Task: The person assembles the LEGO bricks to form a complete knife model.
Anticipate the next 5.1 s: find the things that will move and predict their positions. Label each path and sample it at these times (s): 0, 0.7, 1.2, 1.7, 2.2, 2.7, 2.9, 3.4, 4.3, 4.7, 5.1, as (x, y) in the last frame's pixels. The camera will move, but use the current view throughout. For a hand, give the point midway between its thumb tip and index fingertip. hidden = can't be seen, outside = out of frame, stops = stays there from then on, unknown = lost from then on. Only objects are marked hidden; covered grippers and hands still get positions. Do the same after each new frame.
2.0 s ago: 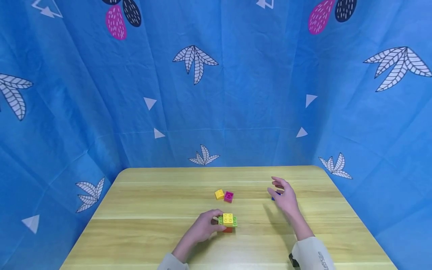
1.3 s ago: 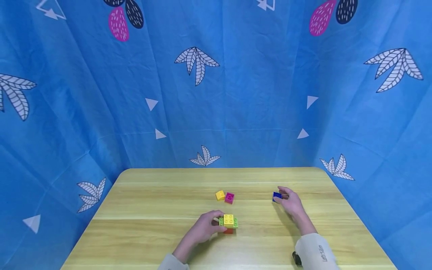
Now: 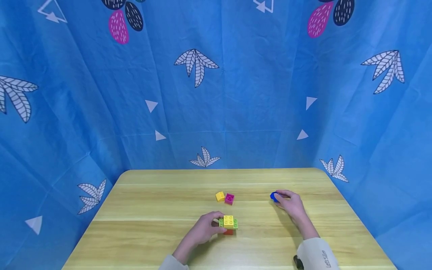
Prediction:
blue LEGO brick: (275, 197) (268, 194) (262, 195) (257, 197) (254, 199) (251, 200) (249, 201) (244, 204) (237, 209) stops
right hand: (276, 193) (267, 191) (261, 194) (256, 195) (253, 198) (249, 199) (247, 200) (241, 202) (236, 209) stops

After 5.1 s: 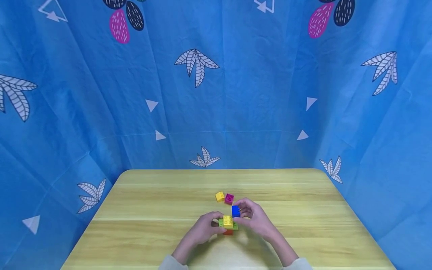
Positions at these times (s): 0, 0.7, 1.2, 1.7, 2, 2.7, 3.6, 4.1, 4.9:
blue LEGO brick: (236, 211) (232, 215) (230, 216) stops
right hand: (234, 211) (230, 213) (228, 214) (227, 215) (226, 216) (226, 217) (226, 217) (226, 217) (229, 212)

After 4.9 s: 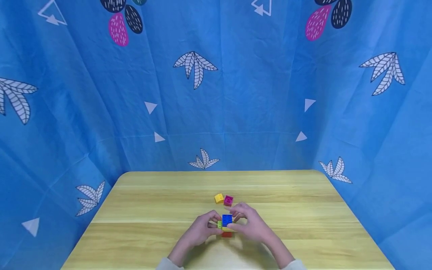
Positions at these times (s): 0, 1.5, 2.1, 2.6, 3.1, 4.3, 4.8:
magenta LEGO brick: (228, 201) (230, 199) (228, 200) (226, 202) (225, 204) (227, 209) (228, 213)
right hand: (228, 214) (228, 198) (226, 198) (224, 201) (224, 203) (226, 207) (227, 211)

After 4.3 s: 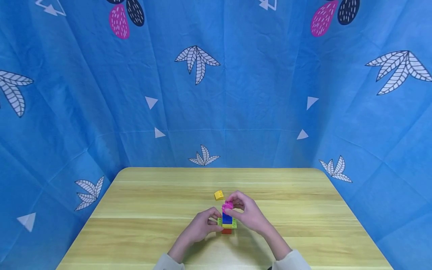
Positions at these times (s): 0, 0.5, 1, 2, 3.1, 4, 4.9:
left hand: (224, 223) (224, 223) (224, 224) (225, 223) (225, 223) (216, 196) (222, 193)
right hand: (226, 205) (227, 209) (225, 212) (226, 215) (232, 215) (233, 223) (234, 223)

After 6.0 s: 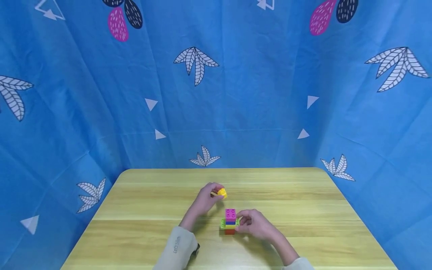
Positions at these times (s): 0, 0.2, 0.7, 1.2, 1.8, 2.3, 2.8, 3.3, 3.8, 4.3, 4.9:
yellow sloped LEGO brick: (222, 194) (222, 196) (223, 202) (225, 204) (229, 209) stops
left hand: (225, 191) (224, 194) (226, 200) (229, 202) (233, 208) stops

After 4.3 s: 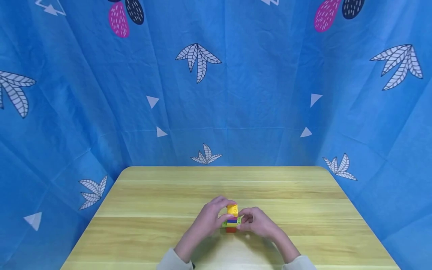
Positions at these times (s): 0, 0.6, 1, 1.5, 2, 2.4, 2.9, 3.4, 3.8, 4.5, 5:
red, green and yellow LEGO assembly: (232, 225) (231, 226) (232, 226) (232, 226) (232, 226) (232, 224) (232, 221) (231, 219) (231, 217) stops
blue LEGO brick: (232, 221) (232, 221) (232, 221) (233, 222) (232, 222) (232, 221) (232, 214) (232, 209) (232, 205) (232, 202) (231, 202)
magenta LEGO brick: (233, 218) (233, 218) (233, 218) (234, 219) (232, 219) (232, 217) (232, 209) (233, 204) (232, 200) (232, 197) (231, 196)
yellow sloped LEGO brick: (232, 210) (232, 209) (233, 210) (232, 211) (232, 210) (232, 208) (233, 201) (233, 196) (232, 193) (232, 191) (231, 190)
left hand: (236, 208) (236, 209) (236, 209) (236, 209) (231, 221) (231, 219) (232, 214) (232, 210) (230, 204) (231, 200) (230, 200)
right hand: (237, 222) (237, 222) (237, 222) (238, 222) (238, 222) (238, 221) (236, 218) (237, 215) (236, 212) (236, 205) (236, 203)

